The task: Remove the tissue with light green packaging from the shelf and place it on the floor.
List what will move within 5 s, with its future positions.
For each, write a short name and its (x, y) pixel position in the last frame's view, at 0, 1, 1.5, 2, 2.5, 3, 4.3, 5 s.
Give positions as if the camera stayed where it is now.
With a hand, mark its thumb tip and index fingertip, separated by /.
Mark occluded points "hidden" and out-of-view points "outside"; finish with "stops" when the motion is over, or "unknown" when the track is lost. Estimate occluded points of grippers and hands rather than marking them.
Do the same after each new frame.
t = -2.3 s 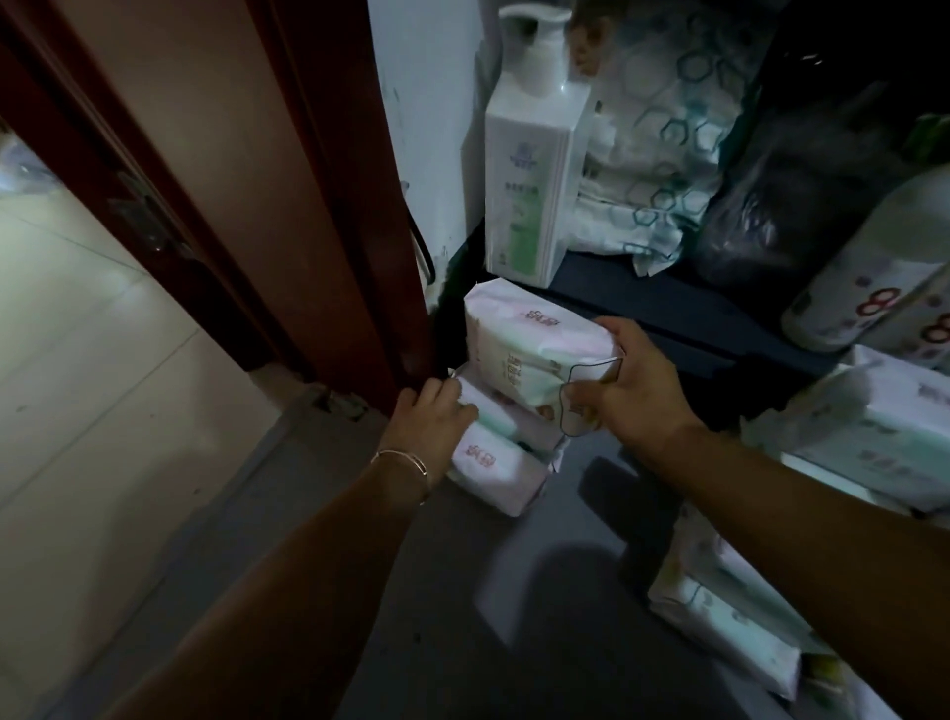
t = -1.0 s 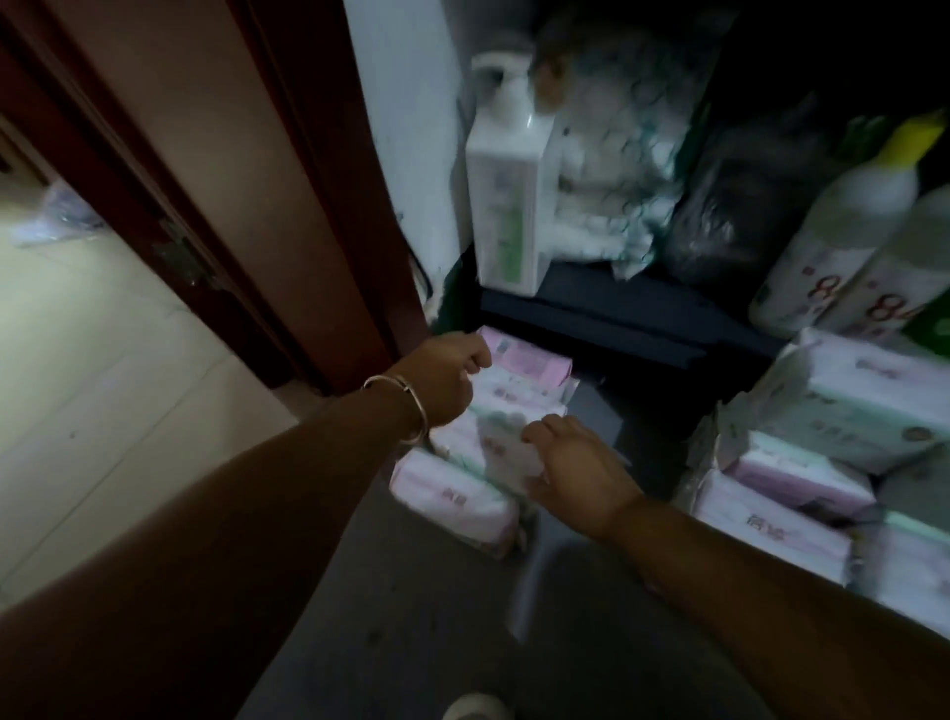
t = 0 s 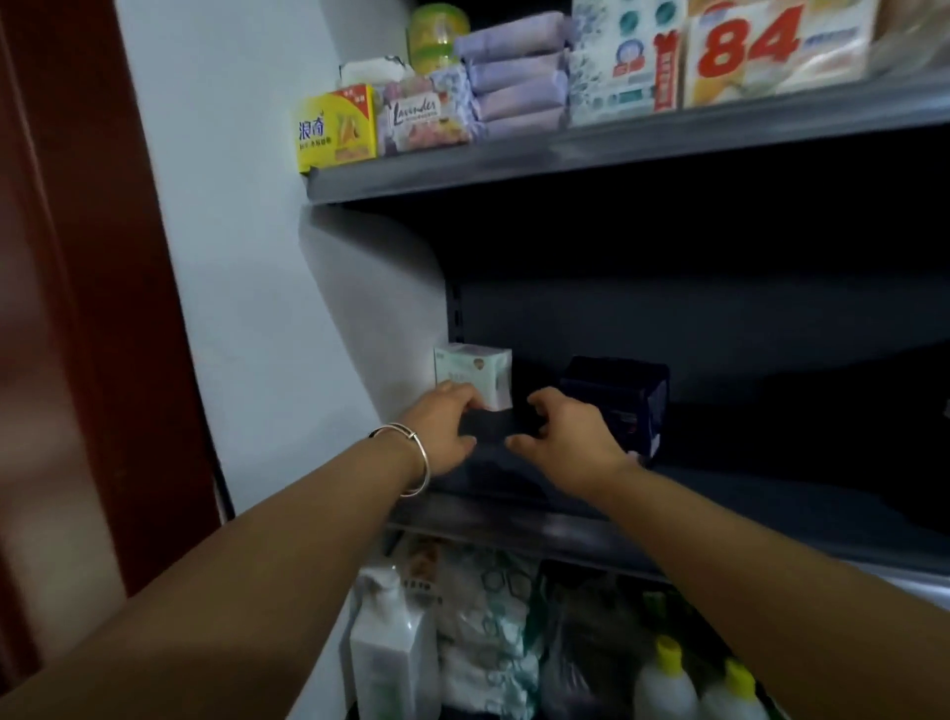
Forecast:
light green tissue pack: (473, 374) (464, 378) (466, 389) (668, 434) outside outside outside outside
left hand: (476, 434)/(482, 400) (452, 403)/(446, 381) (450, 406)/(443, 398) (602, 457)/(594, 448) outside outside outside outside
right hand: (505, 432)/(525, 392) (463, 375)/(501, 350) (471, 382)/(494, 362) (674, 403)/(724, 392) outside outside outside outside

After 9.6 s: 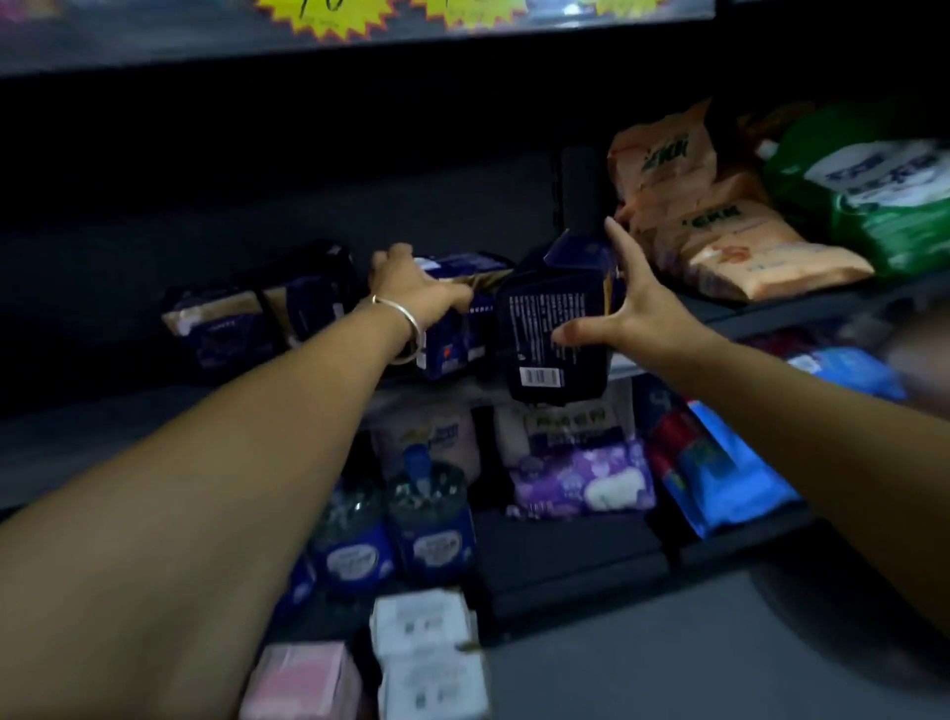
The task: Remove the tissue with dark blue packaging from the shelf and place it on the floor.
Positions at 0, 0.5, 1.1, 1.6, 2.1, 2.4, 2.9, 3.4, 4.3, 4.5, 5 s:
dark blue tissue pack: (558, 319) (643, 570) (658, 709) (648, 692) (634, 652) (612, 660) stops
dark blue tissue pack: (463, 312) (544, 470) (568, 658) (547, 684) (548, 696) (547, 692) (537, 706) stops
dark blue tissue pack: (309, 304) (309, 304) (309, 304) (309, 304) (309, 304) (309, 304) (309, 304) (309, 304) (317, 311) (320, 314) (344, 315)
left hand: (464, 296)/(408, 248) (544, 498)/(501, 420) (569, 683)/(539, 609) (536, 692)/(535, 626) (549, 676)/(551, 634) (548, 666)/(553, 630) (471, 550)/(474, 515) (202, 387)/(197, 338) (243, 340)/(242, 315) (233, 351)/(242, 324) (230, 361)/(255, 315)
right hand: (556, 338)/(599, 227) (634, 600)/(659, 475) outside/(665, 632) (638, 703)/(668, 632) (636, 644)/(661, 656) (621, 676)/(622, 685) (499, 540)/(508, 508) (259, 388)/(295, 337) (299, 327)/(315, 306) (307, 331)/(328, 293) (336, 338)/(347, 273)

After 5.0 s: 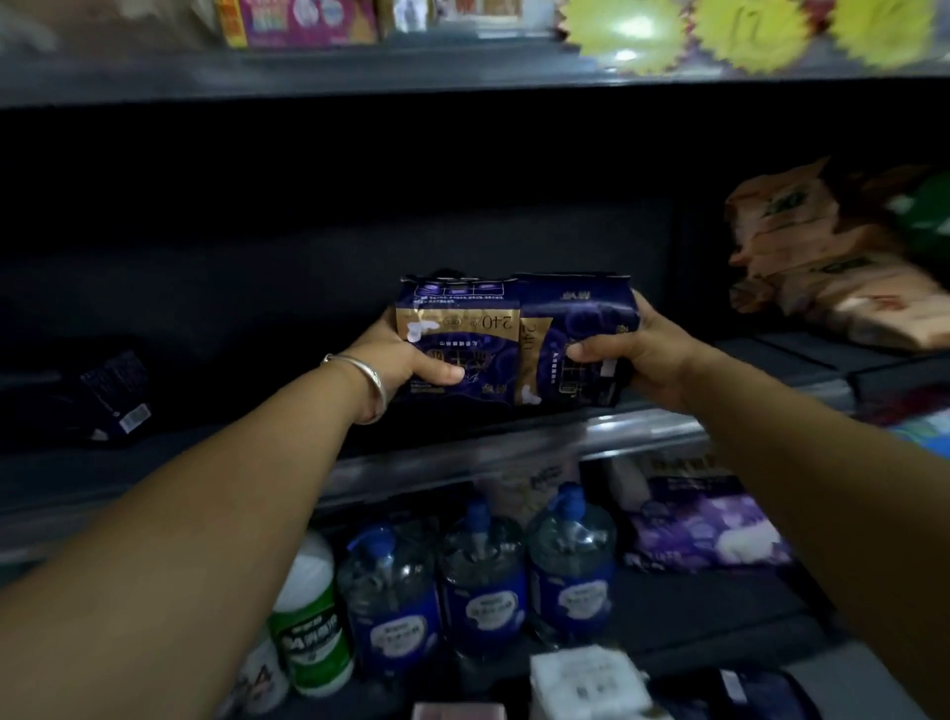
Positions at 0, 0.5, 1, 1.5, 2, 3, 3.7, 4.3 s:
dark blue tissue pack: (459, 341) (682, 553) (746, 691) (716, 719) (715, 707) hidden hidden hidden
dark blue tissue pack: (576, 340) (863, 604) (876, 701) (791, 692) (791, 688) hidden hidden hidden
dark blue tissue pack: (86, 398) (86, 398) (86, 398) (86, 398) (86, 398) (86, 398) (93, 388) (391, 352)
left hand: (478, 382)/(456, 336) (732, 603)/(673, 523) outside/(721, 621) outside/(701, 631) outside/(705, 620) (266, 371)/(242, 341) (32, 336)/outside (329, 284)/(326, 299)
right hand: (569, 363)/(572, 298) (853, 611)/(860, 562) outside/(843, 615) outside/(745, 622) outside/(734, 617) (340, 404)/(324, 379) (54, 413)/(119, 312) (381, 362)/(400, 287)

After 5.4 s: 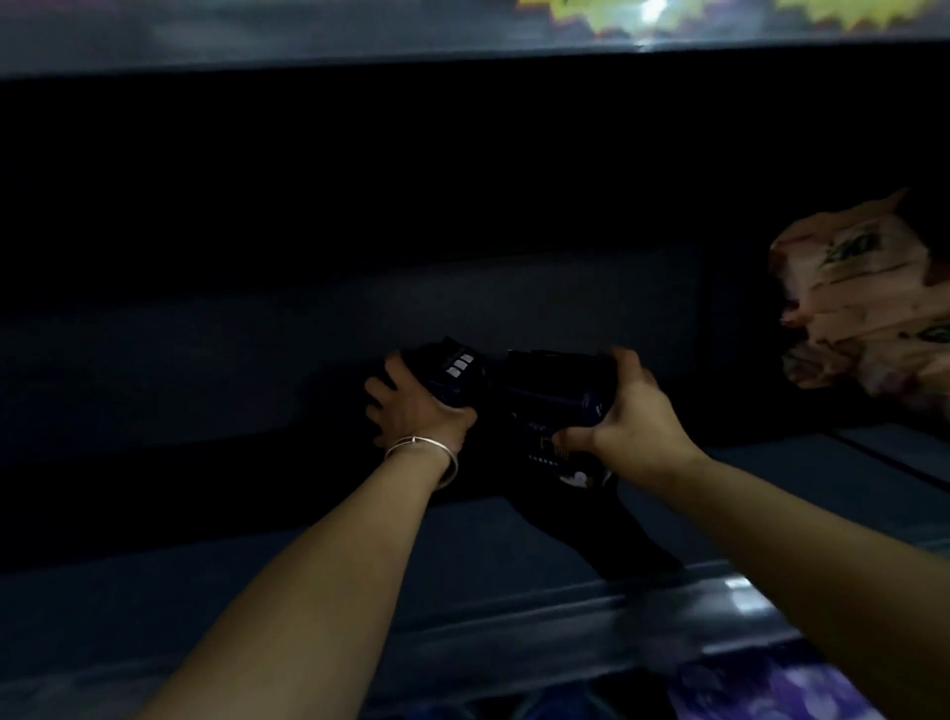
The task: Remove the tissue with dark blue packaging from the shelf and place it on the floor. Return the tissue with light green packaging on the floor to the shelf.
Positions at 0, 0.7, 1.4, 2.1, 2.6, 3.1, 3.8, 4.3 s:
dark blue tissue pack: (555, 416) hidden hidden outside outside outside hidden hidden
dark blue tissue pack: (442, 383) outside outside outside outside outside outside hidden
left hand: (471, 415)/(400, 357) outside/(737, 675) outside outside outside outside outside outside

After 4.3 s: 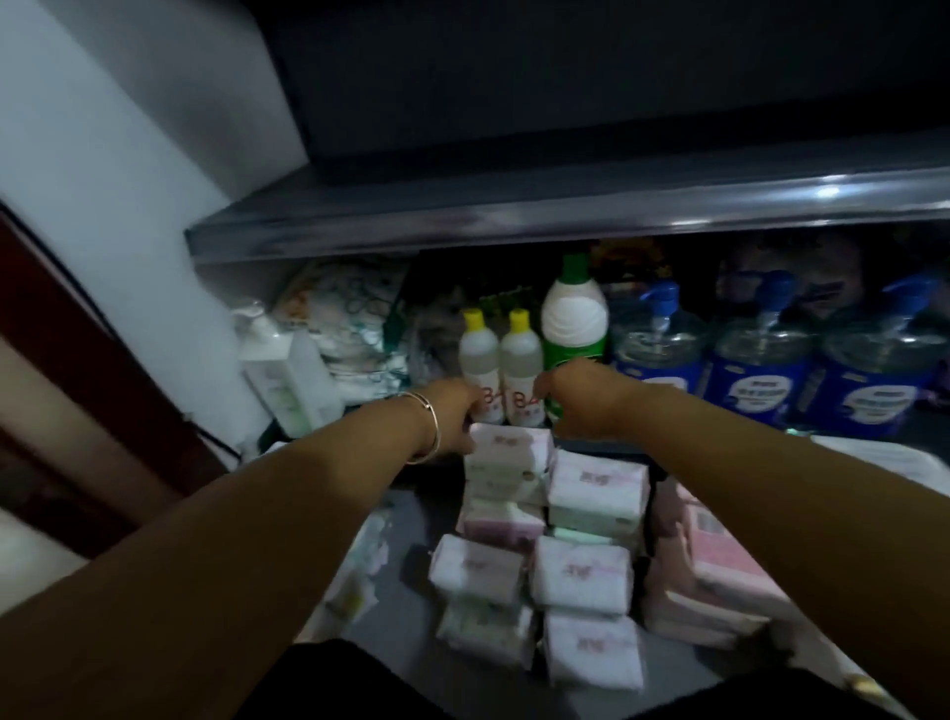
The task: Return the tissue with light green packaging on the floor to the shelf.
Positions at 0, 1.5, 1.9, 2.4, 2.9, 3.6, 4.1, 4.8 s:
light green tissue pack: hidden (310, 460) (322, 425) (213, 238) (246, 85) (288, 89) (314, 111) (277, 77)
light green tissue pack: (292, 512) (292, 512) (297, 502) (194, 345) (202, 162) (259, 136) (279, 142) (283, 142)
left hand: (476, 441)/(481, 408) (269, 546)/(306, 489) (273, 505)/(308, 468) (174, 350)/(222, 309) (187, 172)/(219, 139) (250, 138)/(273, 102) (269, 145)/(289, 111) (274, 141)/(287, 96)
right hand: (551, 420)/(535, 390) (347, 462)/(363, 441) (363, 423)/(380, 401) (301, 234)/(318, 204) (309, 100)/(329, 81) (321, 101)/(328, 72) (338, 121)/(335, 101) (279, 47)/(289, 67)

